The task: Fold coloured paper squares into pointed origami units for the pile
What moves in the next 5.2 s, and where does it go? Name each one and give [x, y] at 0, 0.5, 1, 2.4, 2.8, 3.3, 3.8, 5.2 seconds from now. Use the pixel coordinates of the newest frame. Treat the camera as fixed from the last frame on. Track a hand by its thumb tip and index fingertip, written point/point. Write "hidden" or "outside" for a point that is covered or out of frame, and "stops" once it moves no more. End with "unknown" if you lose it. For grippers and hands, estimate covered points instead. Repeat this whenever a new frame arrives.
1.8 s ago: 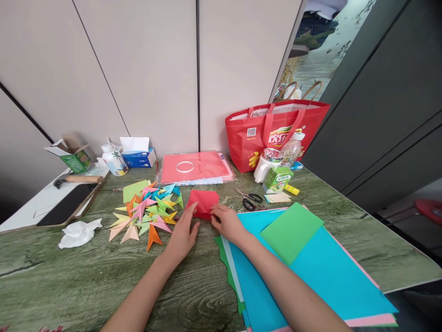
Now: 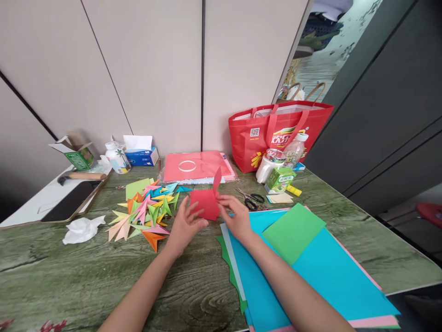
red paper square: [217, 183] [192, 204] [182, 204] [201, 212] [200, 212] [201, 212] [201, 212] [206, 216]
left hand: [205, 219]/[189, 195] [202, 218]/[196, 199] [184, 204]/[178, 199] [193, 208]/[190, 204] [192, 208]/[188, 202] [188, 205]/[187, 202] [187, 205]/[186, 202] [193, 209]/[193, 206]
right hand: [221, 207]/[217, 206] [210, 221]/[204, 221] [207, 223]/[206, 207] [211, 213]/[211, 205] stops

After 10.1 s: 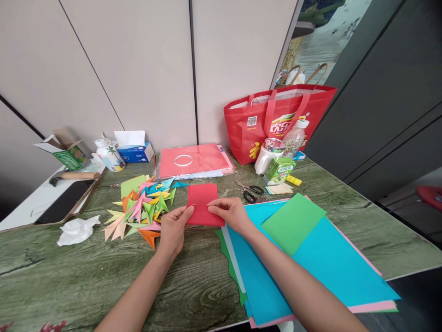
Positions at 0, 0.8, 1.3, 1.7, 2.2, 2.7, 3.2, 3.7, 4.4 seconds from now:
left hand: [196, 208]/[195, 205] [195, 208]/[195, 206] [206, 216]/[203, 208] [204, 217]/[201, 212] [205, 219]/[203, 214] [202, 215]/[198, 209] stops
right hand: [209, 208]/[207, 207] [209, 209]/[208, 211] [208, 208]/[207, 209] [208, 207]/[208, 208] [209, 207]/[209, 209] [203, 219]/[206, 197] [202, 220]/[207, 198] [203, 218]/[207, 207] [206, 218]/[207, 209]

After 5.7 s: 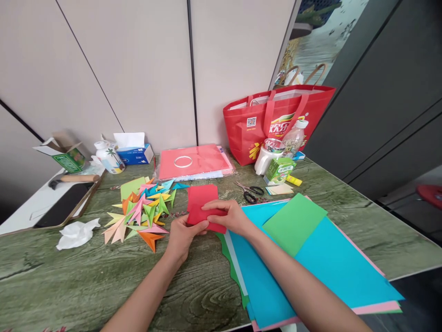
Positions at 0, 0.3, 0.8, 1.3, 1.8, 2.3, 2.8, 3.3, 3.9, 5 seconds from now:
red paper square: [204, 217] [206, 219] [207, 218] [208, 219] [209, 217] [211, 217] [215, 218] [216, 219] [208, 204] [199, 200]
left hand: [210, 222]/[206, 216] [211, 224]/[208, 220] [208, 220]/[206, 215] [205, 217]/[203, 215] [208, 219]/[204, 217] [208, 219]/[204, 220] [206, 218]/[209, 221] [212, 225]/[214, 222] [206, 216]/[206, 211] [196, 211]/[196, 208]
right hand: [208, 219]/[203, 210] [210, 214]/[204, 213] [211, 212]/[205, 211] [212, 211]/[205, 210] [214, 210]/[206, 208] [214, 210]/[208, 207] [216, 210]/[209, 207] [216, 212]/[210, 212] [204, 216]/[218, 186] [220, 198]/[219, 198]

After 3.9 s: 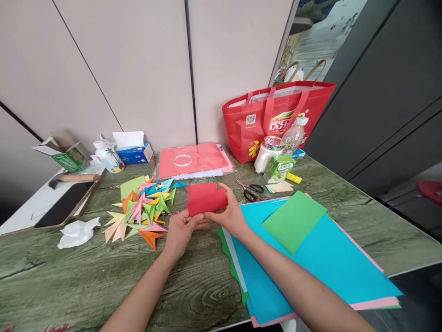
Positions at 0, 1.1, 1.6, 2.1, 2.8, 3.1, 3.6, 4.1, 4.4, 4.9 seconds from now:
red paper square: [207, 202] [198, 198] [210, 204] [206, 205] [206, 204] [205, 208] [207, 214] [198, 203] [201, 206] [204, 208]
left hand: [205, 215]/[206, 209] [196, 210]/[195, 206] [195, 220]/[207, 206] [211, 224]/[203, 205] [204, 214]/[202, 201] [202, 215]/[203, 203] [202, 214]/[204, 205] [192, 210]/[197, 206] [196, 207]/[203, 206] [201, 212]/[203, 204]
right hand: [204, 215]/[217, 185] [220, 197]/[218, 196] [216, 195]/[212, 201] [211, 208]/[201, 200] [209, 211]/[204, 205] [209, 209]/[204, 205] [214, 211]/[209, 204] [216, 214]/[209, 197] [212, 210]/[209, 203] [212, 205]/[211, 202]

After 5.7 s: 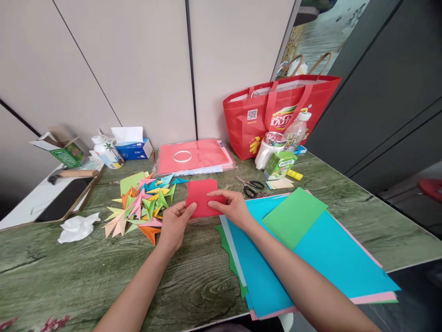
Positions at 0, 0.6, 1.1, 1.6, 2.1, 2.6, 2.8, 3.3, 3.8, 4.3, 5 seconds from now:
left hand: [197, 205]/[199, 198] [196, 204]/[198, 199] [195, 204]/[197, 199] [195, 204]/[197, 199] [197, 205]/[199, 203] [200, 207]/[202, 206] [201, 207]/[202, 206] [200, 207]/[202, 205] [203, 208]/[204, 203] [207, 213]/[208, 212] [214, 217]/[219, 223]
right hand: [210, 203]/[207, 196] [208, 203]/[207, 196] [209, 203]/[208, 194] [209, 203]/[209, 197] [211, 206]/[210, 202] [210, 207]/[207, 205] [210, 207]/[207, 204] [209, 208]/[207, 204] [211, 201]/[210, 199] stops

